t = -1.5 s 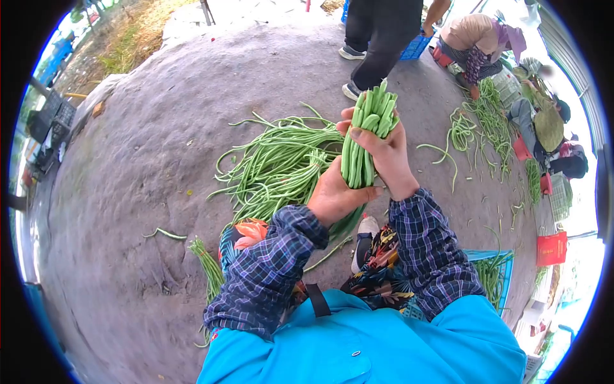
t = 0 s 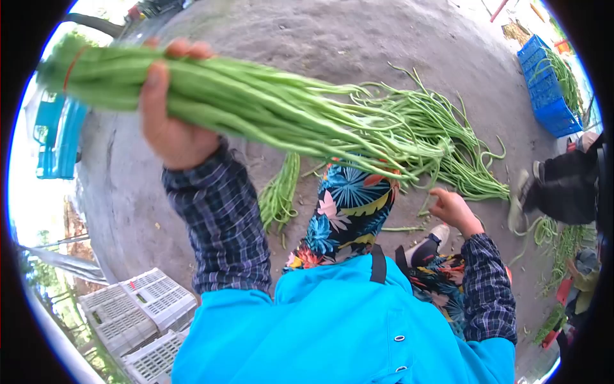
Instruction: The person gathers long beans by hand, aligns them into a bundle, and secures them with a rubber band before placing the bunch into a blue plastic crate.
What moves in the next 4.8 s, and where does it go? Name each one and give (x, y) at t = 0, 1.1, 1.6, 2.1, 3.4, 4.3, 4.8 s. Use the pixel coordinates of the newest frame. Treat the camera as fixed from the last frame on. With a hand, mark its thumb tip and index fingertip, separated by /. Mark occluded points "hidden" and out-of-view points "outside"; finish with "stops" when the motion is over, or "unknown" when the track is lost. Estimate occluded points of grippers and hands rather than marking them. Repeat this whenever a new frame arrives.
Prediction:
banded bundle of long beans: (211, 96) (284, 168) (295, 151) (314, 150) (312, 143) stops
banded bundle of long beans: (417, 163) (417, 163) (411, 154) (427, 161) (514, 143) (502, 114) (489, 110)
left hand: (145, 76)/(155, 42) (290, 189)/(276, 176) (312, 165)/(301, 152) (315, 137)/(308, 130) (522, 132)/(527, 135) (512, 98)/(506, 91) (496, 84)/(500, 82)
right hand: (434, 211)/(432, 195) (438, 220)/(437, 209) (448, 152)/(444, 161) (456, 159)/(456, 158) (550, 136)/(543, 126) (520, 129)/(519, 130) (551, 145)/(543, 143)

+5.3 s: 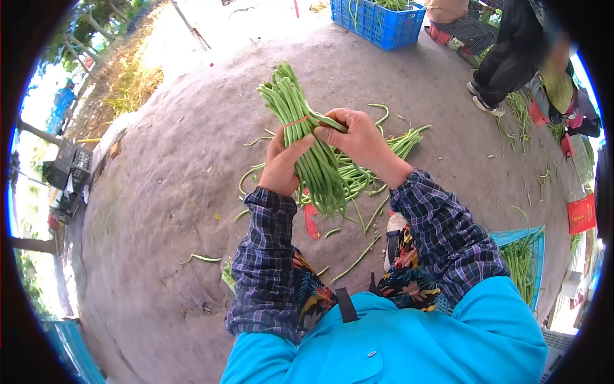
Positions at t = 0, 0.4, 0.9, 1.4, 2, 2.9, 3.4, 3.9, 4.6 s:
banded bundle of long beans: (309, 149) (296, 154) (290, 155) (307, 157) (309, 155) (311, 156) (288, 148) (294, 155) (305, 156)
small handful of loose long beans: (333, 123) (326, 150) (381, 129) (335, 145) (328, 148) (331, 134) (322, 175) (344, 138) (327, 142)
left hand: (308, 138)/(308, 119) (284, 130)/(288, 122) (263, 132)/(278, 126) (293, 127)/(301, 124) (306, 132)/(309, 128) (307, 136)/(307, 120) (262, 123)/(264, 119) (280, 134)/(282, 124) (305, 145)/(302, 126)
right hand: (316, 132)/(317, 123) (317, 161)/(321, 161) (373, 126)/(371, 124) (328, 159)/(336, 150) (321, 160)/(316, 160) (320, 140)/(321, 148) (319, 184)/(321, 187) (331, 152)/(325, 153) (321, 155)/(321, 158)

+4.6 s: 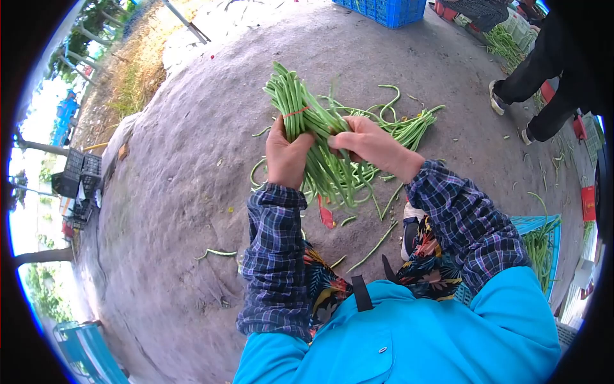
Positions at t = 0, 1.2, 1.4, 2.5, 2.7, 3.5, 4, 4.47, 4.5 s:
banded bundle of long beans: (312, 144) (273, 140) (273, 147) (300, 143) (299, 145) (359, 119) (364, 154) (362, 148) (362, 149)
small handful of loose long beans: (334, 128) (412, 160) (422, 146) (335, 132) (329, 136) (386, 102) (393, 109) stops
left hand: (311, 131)/(306, 112) (238, 131)/(243, 122) (237, 135)/(248, 120) (296, 135)/(292, 106) (294, 133)/(289, 109) (364, 147)/(340, 99) (376, 154)/(373, 128) (351, 144)/(366, 136) (351, 144)/(366, 136)
right hand: (328, 142)/(328, 145) (412, 156)/(406, 164) (416, 131)/(415, 133) (320, 148)/(322, 144) (319, 150)/(320, 151) (363, 115)/(361, 112) (376, 106)/(372, 111) (375, 118)/(367, 116) (375, 118)/(367, 115)

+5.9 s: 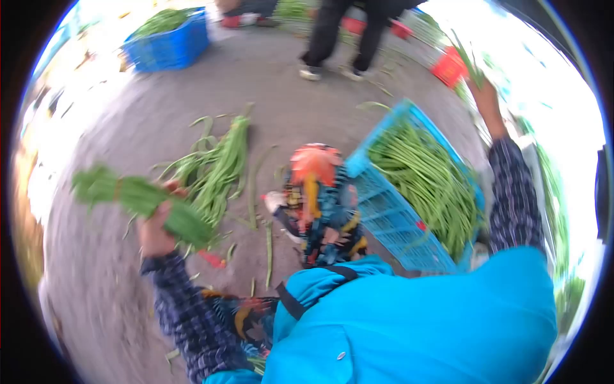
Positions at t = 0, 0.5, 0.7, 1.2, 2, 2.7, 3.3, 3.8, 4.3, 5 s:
banded bundle of long beans: (149, 200) (181, 173) (189, 170) (202, 164) (200, 188) (199, 178) (210, 184) (214, 201) (216, 211) (203, 206)
left hand: (166, 205)/(165, 184) (191, 193)/(177, 181) (194, 196)/(175, 188) (202, 189)/(186, 182) (208, 207)/(208, 193) (181, 199)/(173, 183) (218, 196)/(209, 184) (199, 204)/(211, 186) (180, 213)/(221, 185) (196, 201)/(200, 188)
right hand: (467, 78)/(469, 77) (205, 145)/(201, 116) (153, 192)/(154, 183) (153, 114)/(160, 117) (152, 129)/(150, 140) (157, 127)/(147, 118) (162, 167)/(141, 140) (157, 133)/(146, 144) (148, 146)/(138, 157) (147, 170)/(141, 162)

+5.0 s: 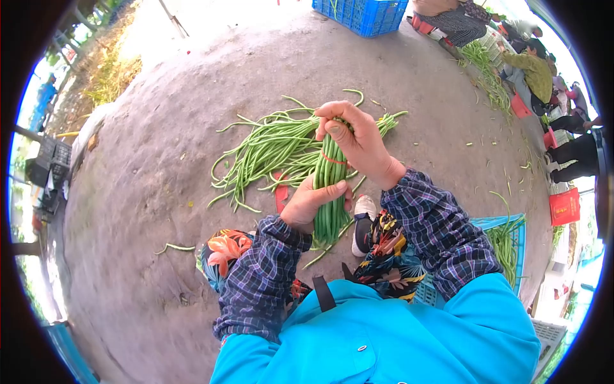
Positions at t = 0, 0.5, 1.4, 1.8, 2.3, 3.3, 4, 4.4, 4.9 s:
banded bundle of long beans: (330, 182) (330, 183) (122, 360) (225, 272) (227, 279) (199, 278) stops
banded bundle of long beans: (270, 144) (270, 144) (270, 144) (270, 144) (270, 144) (261, 50) (310, 118) (287, 121) (265, 109)
left hand: (344, 186)/(348, 173) (337, 190)/(350, 173) (126, 352)/(120, 353) (237, 282)/(218, 288) (240, 294)/(223, 298) (128, 224)/(118, 219) (274, 103)/(279, 85) (263, 124)/(303, 120) (259, 106)/(267, 93)
right hand: (327, 128)/(318, 112) (322, 144)/(306, 100) (354, 99)/(333, 98) (369, 120)/(361, 119) (329, 120)/(331, 127) (310, 13)/(303, 0) (345, 35)/(295, 36) (295, 54)/(291, 48) (279, 118)/(279, 99)

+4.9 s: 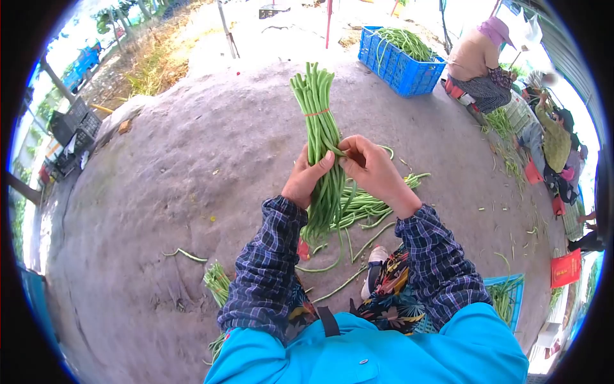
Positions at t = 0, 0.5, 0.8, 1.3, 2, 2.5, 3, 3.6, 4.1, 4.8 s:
banded bundle of long beans: (325, 154) (294, 164) (283, 161) (324, 167) (359, 163) (353, 165) (340, 159) (341, 162) (331, 164) (333, 165)
a few loose long beans: (340, 154) (325, 183) (408, 154) (379, 136) (383, 134) (376, 132) (384, 130) (355, 143) (343, 154) (345, 146)
left hand: (328, 150)/(330, 142) (261, 136)/(286, 136) (249, 144)/(283, 138) (298, 143)/(332, 149) (358, 175)/(359, 157) (343, 163)/(358, 162) (333, 150)/(342, 144) (344, 169)/(342, 147) (331, 150)/(328, 142) (329, 146)/(333, 140)
right hand: (341, 163)/(342, 149) (335, 188)/(336, 179) (403, 143)/(394, 147) (365, 138)/(350, 138) (373, 135)/(361, 134) (368, 135)/(357, 138) (361, 135)/(359, 137) (356, 150)/(359, 140) (345, 159)/(354, 163) (337, 162)/(350, 145)

